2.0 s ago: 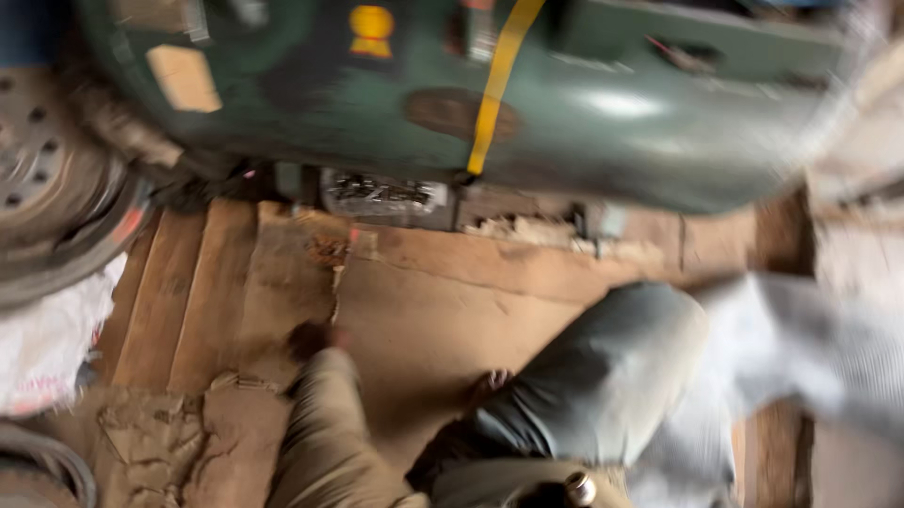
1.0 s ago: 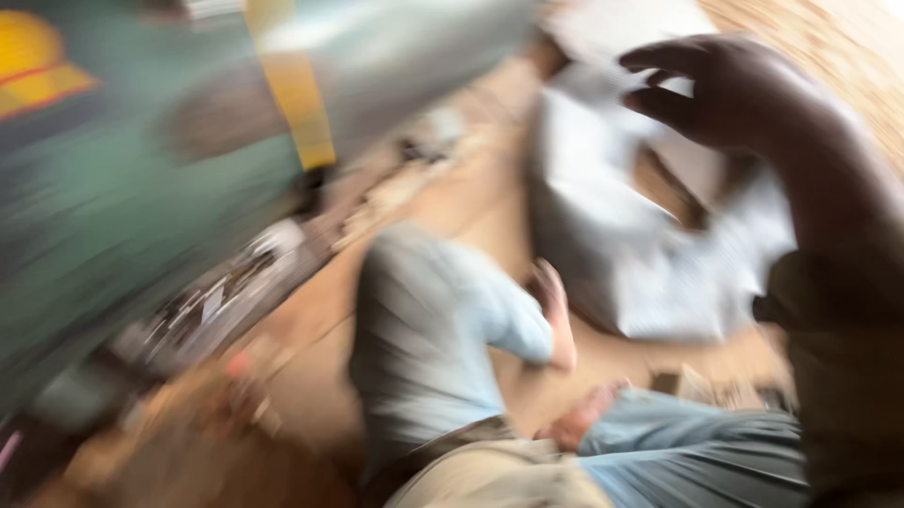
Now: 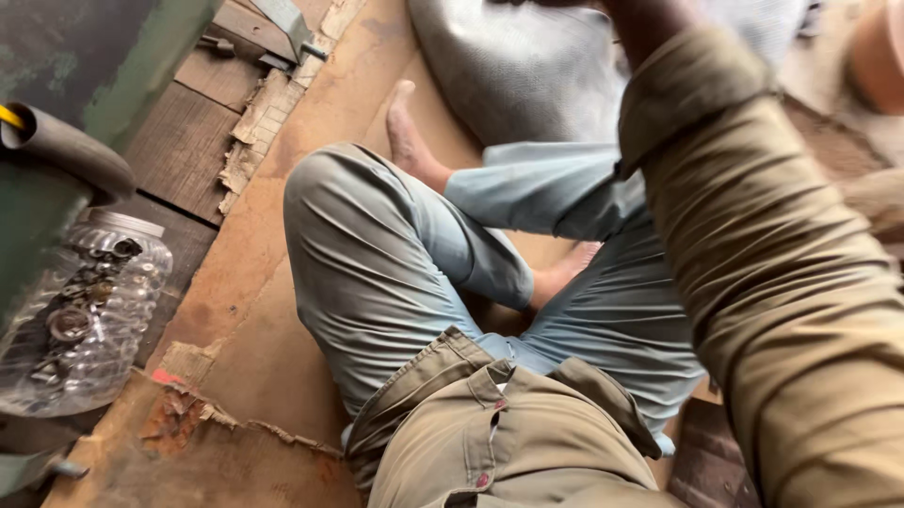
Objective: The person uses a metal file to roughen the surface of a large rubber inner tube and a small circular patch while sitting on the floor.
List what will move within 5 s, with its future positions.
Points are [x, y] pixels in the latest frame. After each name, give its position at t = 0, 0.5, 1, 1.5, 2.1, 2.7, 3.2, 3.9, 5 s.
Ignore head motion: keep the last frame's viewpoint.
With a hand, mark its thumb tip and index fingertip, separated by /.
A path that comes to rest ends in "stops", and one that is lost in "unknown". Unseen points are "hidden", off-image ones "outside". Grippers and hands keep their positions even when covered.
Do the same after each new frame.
large grey rubber inner tube: [530, 71] [551, 114] [547, 110] [548, 143] [529, 85] [540, 89] [537, 44] [522, 55] [534, 64]
left hand: [354, 301]/[319, 292] [428, 145]/[396, 109] [547, 63]/[486, 29] [501, 106]/[489, 119] outside/[468, 3] [542, 92]/[533, 109] [507, 11]/[517, 14] [497, 50]/[503, 80] outside/[452, 30]
right hand: [508, 43]/[498, 26] [569, 148]/[555, 119] [569, 148]/[565, 116] [660, 173]/[653, 154] [634, 170]/[618, 144] [662, 146]/[683, 107] [605, 159]/[607, 117] [603, 188]/[587, 149] [740, 43]/[727, 47]

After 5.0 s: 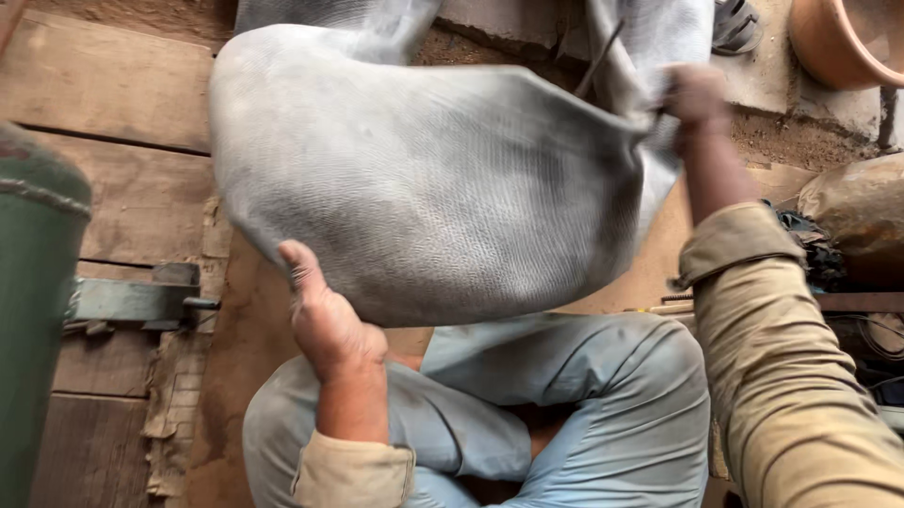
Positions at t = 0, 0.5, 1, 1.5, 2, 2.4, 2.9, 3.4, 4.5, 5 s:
large grey rubber inner tube: [431, 183] [420, 209] [401, 195] [385, 176] [393, 167] [367, 162] [432, 188] [456, 193] [447, 198] [390, 162]
long flat metal file: hidden hidden hidden hidden hidden hidden hidden [773, 434] [844, 419] [641, 322]
wooden toolbox lid: [767, 375] [767, 375] [767, 375] [767, 375] [767, 375] [767, 375] [722, 355] [686, 340] [726, 349] [726, 349]
left hand: [285, 257]/[310, 242] [278, 258]/[324, 212] [361, 258]/[380, 255] [350, 257]/[393, 244] [380, 272]/[421, 258] [356, 256]/[384, 244] [380, 256]/[390, 228] [399, 260]/[403, 228] [406, 273]/[429, 242] [370, 261]/[389, 234]
right hand: [659, 89]/[646, 96] [558, 263]/[574, 219] [491, 224]/[483, 189] [472, 304]/[469, 284] [403, 264]/[385, 251] [607, 272]/[612, 251] [778, 369]/[791, 380] [740, 350]/[743, 357] [851, 450]/[871, 460] [677, 324]/[644, 315]

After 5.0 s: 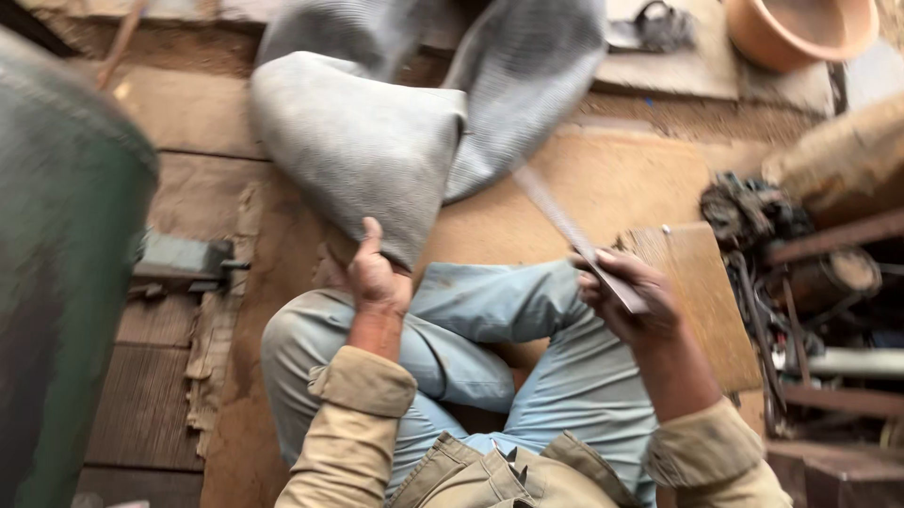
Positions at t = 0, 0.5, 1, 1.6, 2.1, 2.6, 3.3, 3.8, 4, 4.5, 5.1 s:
large grey rubber inner tube: [381, 141] [357, 147] [349, 148] [364, 147] [390, 135] [406, 134] [396, 130] [365, 131] [368, 135] [355, 140] [352, 140]
long flat metal file: [582, 247] [496, 158] [437, 182] [435, 210] [446, 215] stops
dark camouflage-patterned rag: [742, 209] [742, 209] [742, 209] [742, 209] [742, 209] [742, 209] [717, 205] [651, 183] [617, 172] [422, 220] [426, 223]
wooden toolbox lid: [695, 296] [695, 296] [695, 296] [695, 296] [708, 269] [696, 311] [714, 321] stops
left hand: [367, 216]/[383, 203] [353, 221]/[373, 209] [348, 223]/[373, 212] [354, 233]/[377, 222] [361, 222]/[349, 206] [363, 220]/[370, 203] [370, 213]/[359, 203] [364, 224]/[365, 210] [369, 225]/[387, 214] [357, 236]/[387, 226] [357, 238]/[386, 229]
right hand: [614, 251]/[590, 251] [523, 187]/[491, 184] [456, 227]/[449, 226] [475, 257]/[481, 239] [607, 227]/[624, 225] [659, 227]/[679, 235] [713, 197]/[724, 192] [792, 122]/[794, 116] [613, 163]/[615, 151] [386, 247]/[378, 223] [403, 249]/[386, 233]

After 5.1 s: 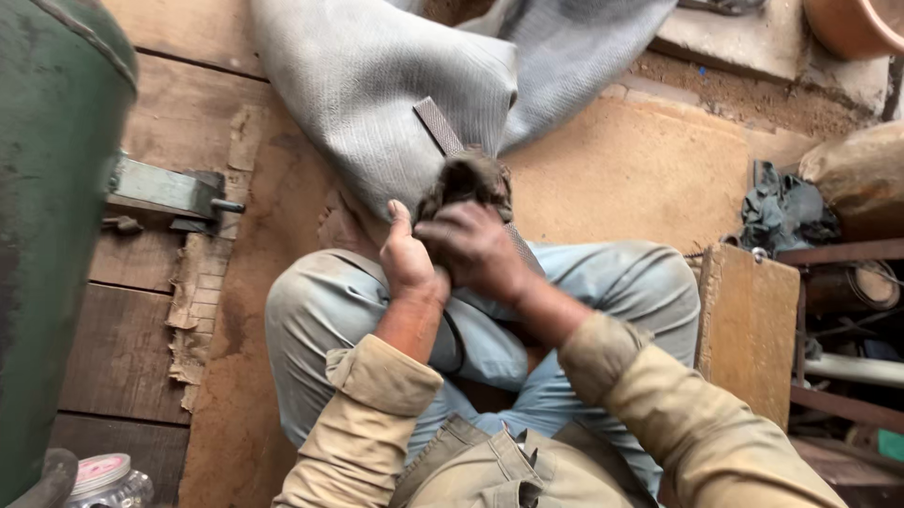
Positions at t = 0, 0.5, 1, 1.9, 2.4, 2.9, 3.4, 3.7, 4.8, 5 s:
large grey rubber inner tube: [403, 85] [417, 96] [425, 100] [423, 101] [423, 100] [423, 92] [427, 96] [433, 91] [421, 89] [416, 88]
long flat metal file: [448, 141] [448, 141] [448, 141] [497, 179] [496, 182] [503, 183] [548, 216] [521, 242] [448, 150] [506, 265]
dark camouflage-patterned rag: [469, 190] [542, 197] [695, 204] stops
left hand: [395, 201]/[426, 193] [401, 201]/[418, 188] [433, 191]/[435, 188] [424, 183]/[426, 178] [425, 185]/[430, 181] [426, 184]/[435, 178] [428, 182]/[436, 172] [457, 216]/[446, 205] [451, 225]/[444, 196] [449, 227]/[442, 196]
right hand: [448, 223]/[433, 203] [566, 166]/[561, 157] [539, 213]/[546, 190] [508, 227]/[503, 220] [509, 231]/[505, 229] [518, 219]/[508, 229] [550, 276]/[539, 257] [545, 291]/[529, 286] [496, 234]/[497, 204] [552, 316]/[546, 288]

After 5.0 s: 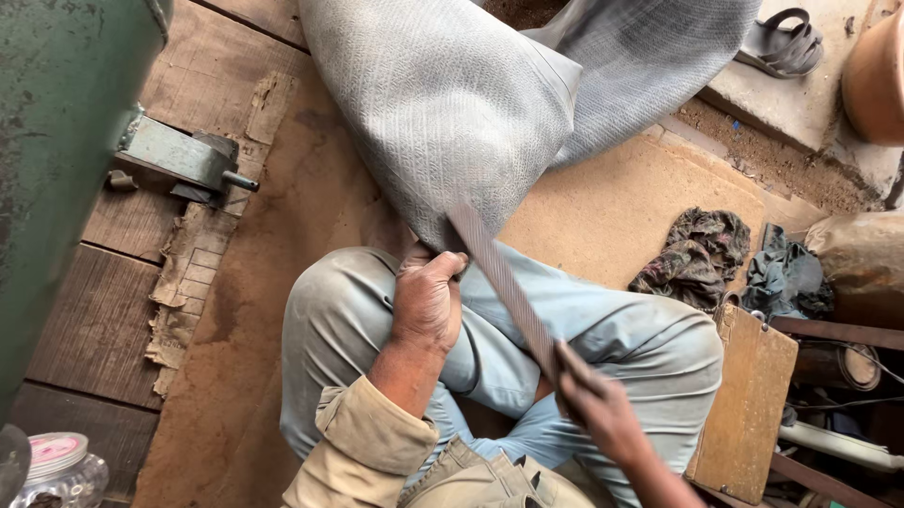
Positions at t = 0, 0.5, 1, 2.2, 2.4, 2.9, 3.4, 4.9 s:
long flat metal file: [525, 317] [492, 221] [455, 150] [462, 173] [507, 205] [477, 148] [486, 252] [497, 169]
left hand: [461, 258]/[459, 223] [461, 257]/[460, 225] [462, 259]/[461, 228] [460, 258]/[460, 242] [459, 257]/[455, 243] [462, 256]/[456, 256] [466, 264]/[463, 265] [464, 265]/[455, 272]
right hand: [553, 367]/[549, 332] [522, 293]/[517, 260] [489, 253]/[492, 221] [494, 259]/[486, 279] [531, 278]/[530, 300] [507, 234]/[502, 267] [511, 309]/[507, 345] [517, 244]/[510, 280]

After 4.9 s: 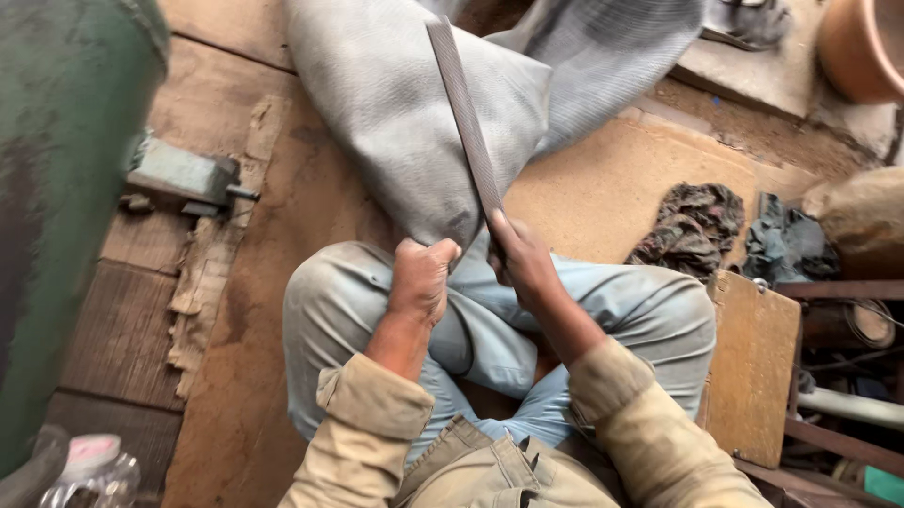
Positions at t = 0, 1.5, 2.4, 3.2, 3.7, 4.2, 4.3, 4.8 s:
long flat metal file: [476, 155] [524, 317] [463, 189] [471, 151] [476, 237] [517, 322] [475, 219] [514, 316]
left hand: [453, 247]/[445, 253] [457, 246]/[450, 248] [457, 246]/[451, 249] [460, 248]/[456, 238] [462, 247]/[460, 231] [461, 245]/[459, 233] stops
right hand: [502, 224]/[499, 259] [541, 342]/[538, 375] [493, 248]/[489, 286] [494, 215]/[487, 251] [487, 296]/[472, 294] [535, 348]/[532, 381] [499, 273]/[493, 310] [528, 348]/[527, 357]

